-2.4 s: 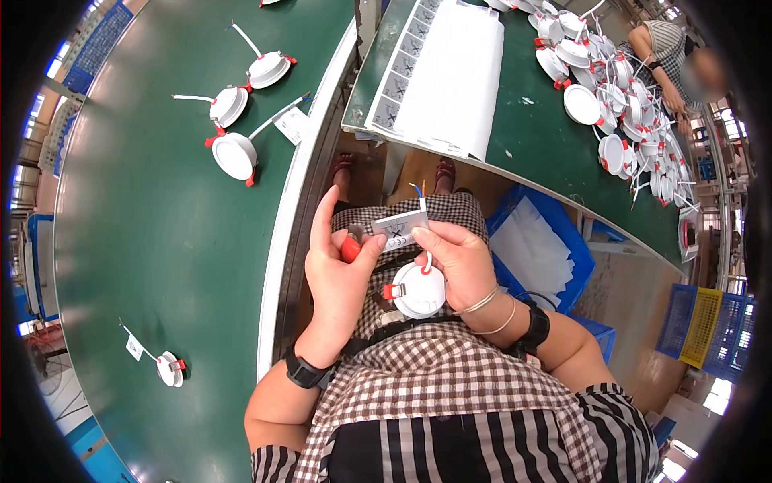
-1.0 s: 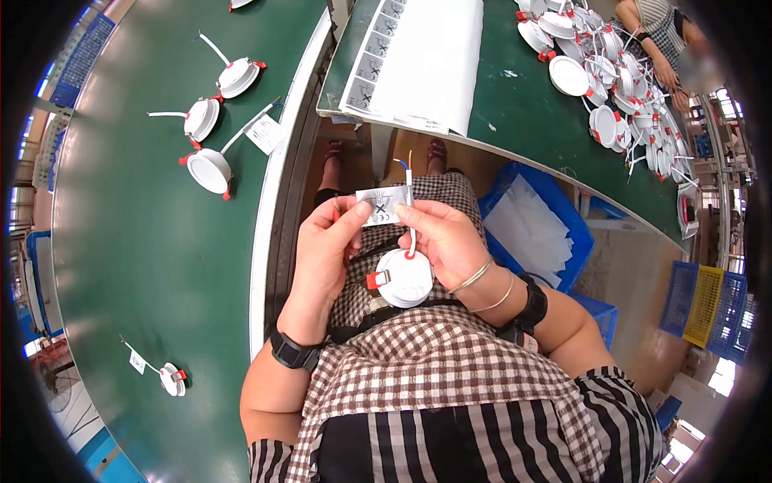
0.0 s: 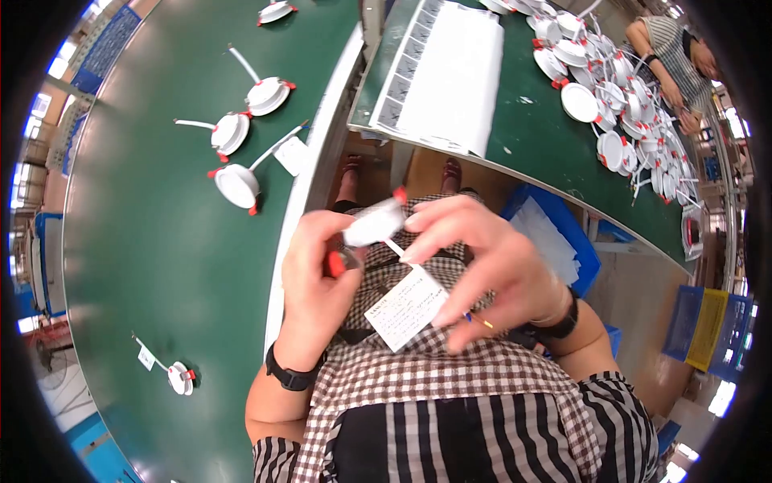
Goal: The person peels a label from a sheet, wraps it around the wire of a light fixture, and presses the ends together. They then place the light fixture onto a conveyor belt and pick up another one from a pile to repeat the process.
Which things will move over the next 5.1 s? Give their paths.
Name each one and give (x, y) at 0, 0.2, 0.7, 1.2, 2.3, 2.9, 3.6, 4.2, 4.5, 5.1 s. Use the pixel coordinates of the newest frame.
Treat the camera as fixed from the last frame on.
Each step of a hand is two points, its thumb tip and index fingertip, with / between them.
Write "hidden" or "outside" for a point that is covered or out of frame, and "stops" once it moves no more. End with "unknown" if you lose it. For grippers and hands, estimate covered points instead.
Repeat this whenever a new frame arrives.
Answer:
white round downlight with red clips: (374, 225) (278, 212) (221, 236) (208, 236) (309, 202) (421, 257) (400, 240) (400, 235) (397, 234) (394, 232)
red-handled snips: (341, 260) (261, 273) (230, 285) (219, 282) (305, 269) (384, 218) (357, 215) (359, 214) (359, 212) (355, 204)
silver printed label: (405, 308) (351, 298) (295, 285) (287, 258) (409, 230) (452, 193) (398, 166) (401, 163) (401, 166) (393, 164)
left hand: (358, 252)/(349, 224) (275, 245)/(253, 231) (228, 264)/(208, 254) (221, 260)/(199, 255) (323, 239)/(303, 222) (415, 233)/(415, 223) (383, 214)/(384, 220) (389, 213)/(384, 218) (388, 212)/(385, 216) (382, 202)/(381, 210)
right hand: (446, 333)/(443, 304) (471, 351)/(456, 313) (448, 275)/(437, 262) (409, 252)/(400, 250) (413, 207)/(407, 209) (442, 173)/(438, 181) (430, 172)/(418, 167) (428, 167)/(417, 162) (428, 164)/(418, 168) (447, 151)/(424, 161)

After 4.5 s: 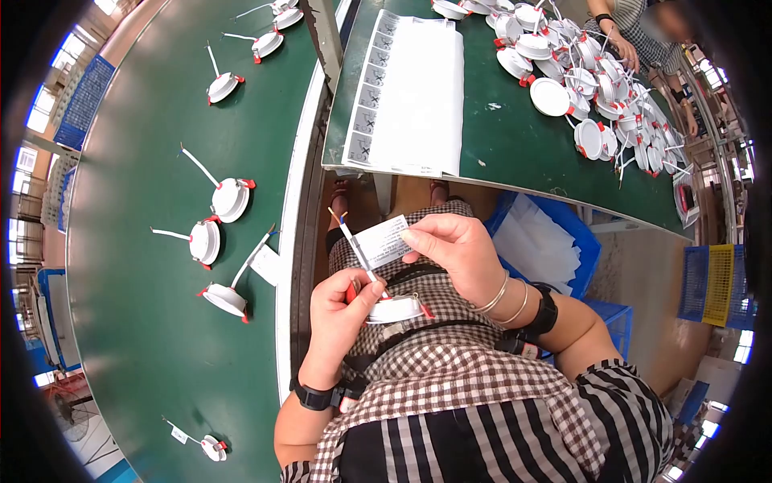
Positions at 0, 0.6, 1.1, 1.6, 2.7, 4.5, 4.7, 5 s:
white round downlight with red clips: (393, 309) (390, 305) (390, 302) (390, 297) (413, 316) hidden hidden hidden
red-handled snips: (352, 291) (346, 285) hidden hidden (398, 239) (442, 277) (435, 276) (421, 277)
blue perforated plastic crate: (609, 326) (609, 326) (609, 326) (609, 326) (609, 326) (588, 366) (590, 366) (628, 333)
silver printed label: (382, 243) (374, 235) (374, 230) (374, 226) hidden hidden hidden hidden
left hand: (380, 285)/(378, 289) (372, 277)/(372, 285) (370, 276)/(370, 280) (370, 273)/(370, 278) (413, 248)/(411, 278) (449, 234)/(454, 244) (442, 232)/(447, 242) (434, 233)/(438, 238)
right hand: (410, 237)/(400, 238) (426, 216)/(404, 228) (427, 214)/(403, 230) (414, 221)/(400, 225) (410, 231)/(384, 227) (530, 368)/(528, 373) (523, 365)/(521, 369) (525, 316)/(521, 318)

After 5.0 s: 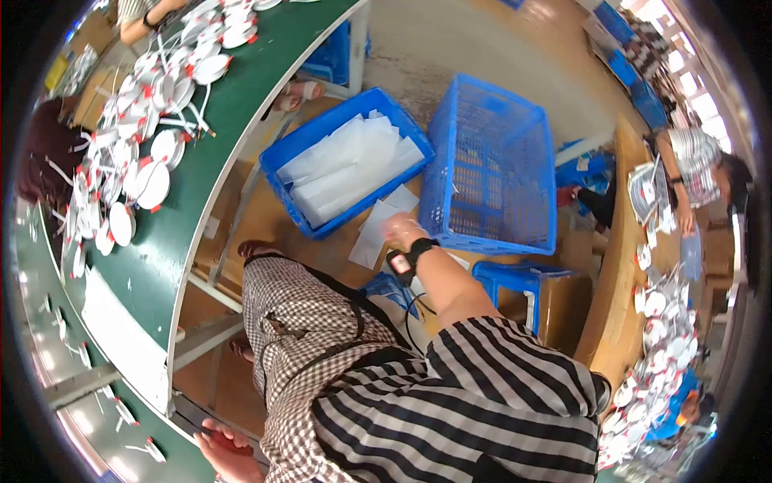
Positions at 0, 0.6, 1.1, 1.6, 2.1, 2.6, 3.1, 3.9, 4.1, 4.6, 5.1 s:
white round downlight with red clips: outside outside outside outside outside (184, 332) (156, 343) stops
white round downlight with red clips: (216, 480) (216, 480) (216, 480) outside (259, 459) (171, 272) (158, 286) stops
red-handled snips: (229, 443) outside outside outside outside (166, 394) (204, 438) outside outside hidden hidden
blank white backing paper: (128, 336) (128, 336) (128, 336) (128, 336) (128, 336) (128, 336) (170, 386) (331, 201) (335, 151) (306, 168) hidden
sheet of printed labels: (140, 344) (140, 344) (140, 344) (140, 344) (140, 344) (140, 344) (140, 344) (140, 344) (140, 344) (140, 344) (180, 379)
left hand: (200, 430)/(207, 420) outside outside outside outside (164, 386)/(163, 377) (238, 455)/(213, 451) (287, 479)/outside (263, 458)/(238, 466) (225, 463)/(200, 461) (243, 458)/(218, 456)
right hand: (381, 227)/(383, 230) (325, 420)/(315, 407) outside outside outside (137, 296)/(131, 283) (229, 430)/(222, 423) (342, 196)/(338, 199) (339, 162)/(341, 166) (310, 179)/(308, 186) (270, 418)/(252, 422)

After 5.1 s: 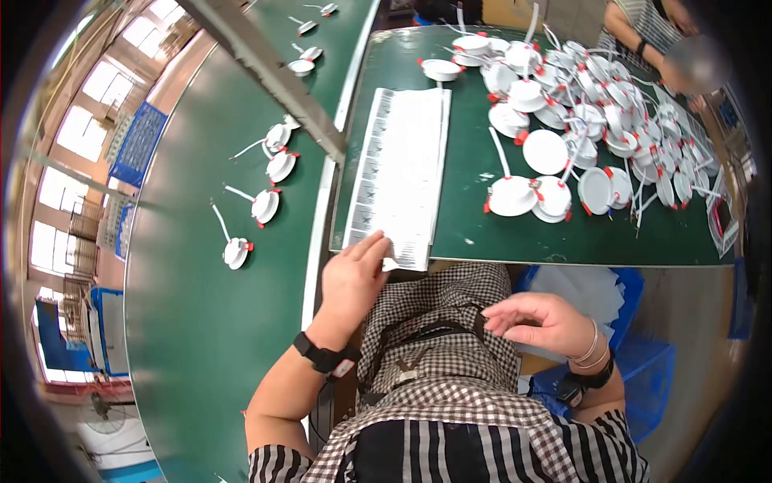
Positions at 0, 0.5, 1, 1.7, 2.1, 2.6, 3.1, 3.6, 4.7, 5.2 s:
white round downlight with red clips: (511, 196) (511, 196) (511, 196) (511, 196) (511, 196) (511, 196) (511, 196) (511, 196) (490, 249) (449, 368)
red-handled snips: hidden hidden hidden (375, 137) (366, 152) (349, 178) (322, 225) hidden (316, 314) (395, 290)
sheet of printed labels: (398, 179) (400, 200) (412, 226) (409, 225) (413, 222) (400, 212) (394, 184) stops
silver printed label: hidden hidden hidden hidden hidden (423, 126) (411, 268) (421, 261) (405, 331) (468, 318)
left hand: (380, 268)/(386, 242) (378, 282)/(381, 264) (353, 173)/(353, 171) (372, 138)/(365, 141) (383, 138)/(369, 139) (387, 119)/(373, 120) (354, 230)/(325, 222) (345, 241)/(330, 233) (346, 320)/(340, 310) (422, 300)/(417, 301)
right hand: (508, 335)/(489, 313) (368, 185)/(372, 156) (385, 213)/(394, 172) (379, 172)/(382, 144) (376, 204)/(388, 177) (369, 188)/(382, 151) (393, 163)/(387, 166) (432, 267)/(435, 261) (477, 202)/(478, 198) (431, 348)/(426, 335)

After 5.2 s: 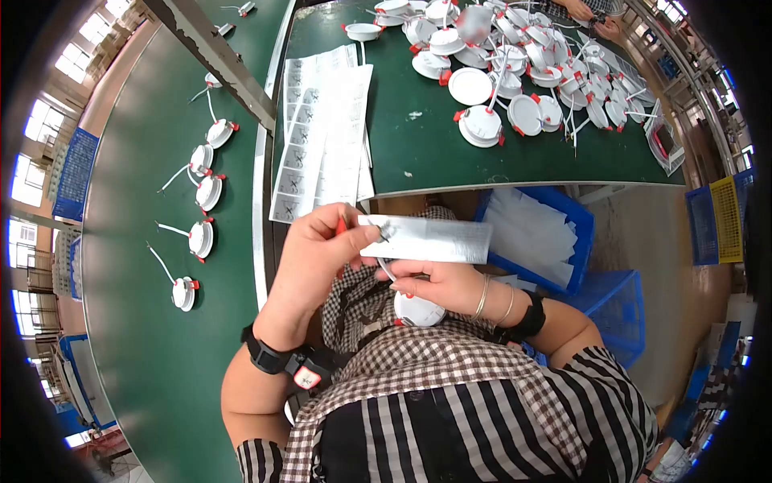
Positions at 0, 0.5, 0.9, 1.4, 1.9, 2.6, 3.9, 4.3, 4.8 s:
white round downlight with red clips: (419, 307) (410, 321) (413, 310) (404, 309) (397, 306) (394, 295) (402, 267) (402, 277) (399, 269)
red-handled snips: (343, 226) (324, 258) (313, 279) (302, 299) (325, 279) (323, 268) hidden hidden (334, 244)
silver printed label: (425, 239) (407, 294) (387, 242) (351, 260) (379, 261) (377, 247) (393, 217) (381, 224) (372, 229)
left hand: (373, 231)/(368, 234) (356, 283)/(353, 281) (344, 252)/(347, 256) (314, 282)/(312, 284) (347, 272)/(346, 273) (344, 258)/(341, 260) (341, 236)/(339, 228) (353, 233)/(349, 237) (357, 234)/(355, 236)
right hand: (395, 290)/(386, 279) (387, 286)/(377, 274) (398, 276)/(389, 256) (393, 272)/(386, 257) (390, 278)/(382, 267) (385, 268)/(376, 259) (397, 228)/(423, 187) (394, 233)/(419, 195) (390, 233)/(396, 220)

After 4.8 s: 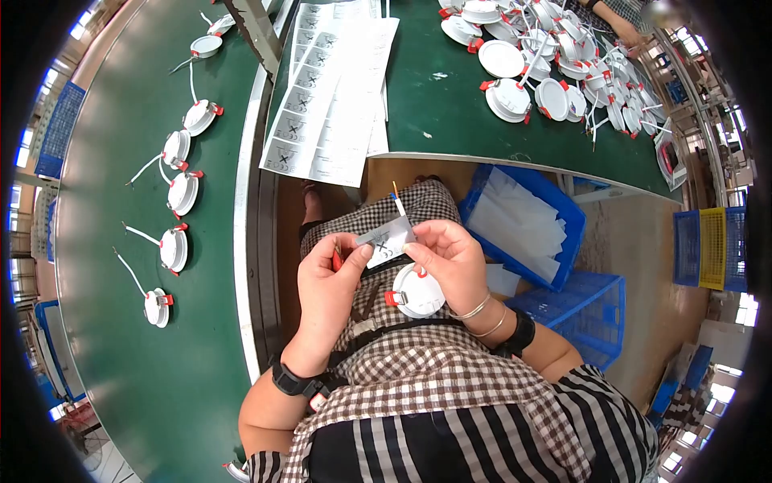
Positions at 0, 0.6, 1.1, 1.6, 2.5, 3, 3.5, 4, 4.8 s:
white round downlight with red clips: (419, 291) (410, 281) (411, 270) (411, 273) (410, 266) (408, 261) (407, 256) (405, 252) (391, 238)
red-handled snips: (338, 258) (329, 247) (320, 239) (323, 234) (328, 223) (325, 216) (321, 209) (319, 203) (322, 197)
silver printed label: (386, 242) (381, 230) (377, 228) (388, 218) (408, 201) (405, 196) (402, 190) (399, 189) (368, 183)
left hand: (367, 248)/(364, 249) (364, 241)/(336, 198) (358, 236)/(353, 227) (413, 308)/(433, 296) (363, 214)/(356, 217) (360, 207)/(352, 209) (356, 201)/(349, 203) (354, 194)/(348, 196) (351, 189)/(338, 154)
right hand: (409, 247)/(414, 231) (397, 242)/(394, 228) (403, 238)/(417, 184) (399, 235)/(402, 202) (400, 226)/(394, 214) (398, 222)/(392, 210) (397, 215)/(391, 204) (406, 195)/(392, 200) (387, 193)/(388, 170)

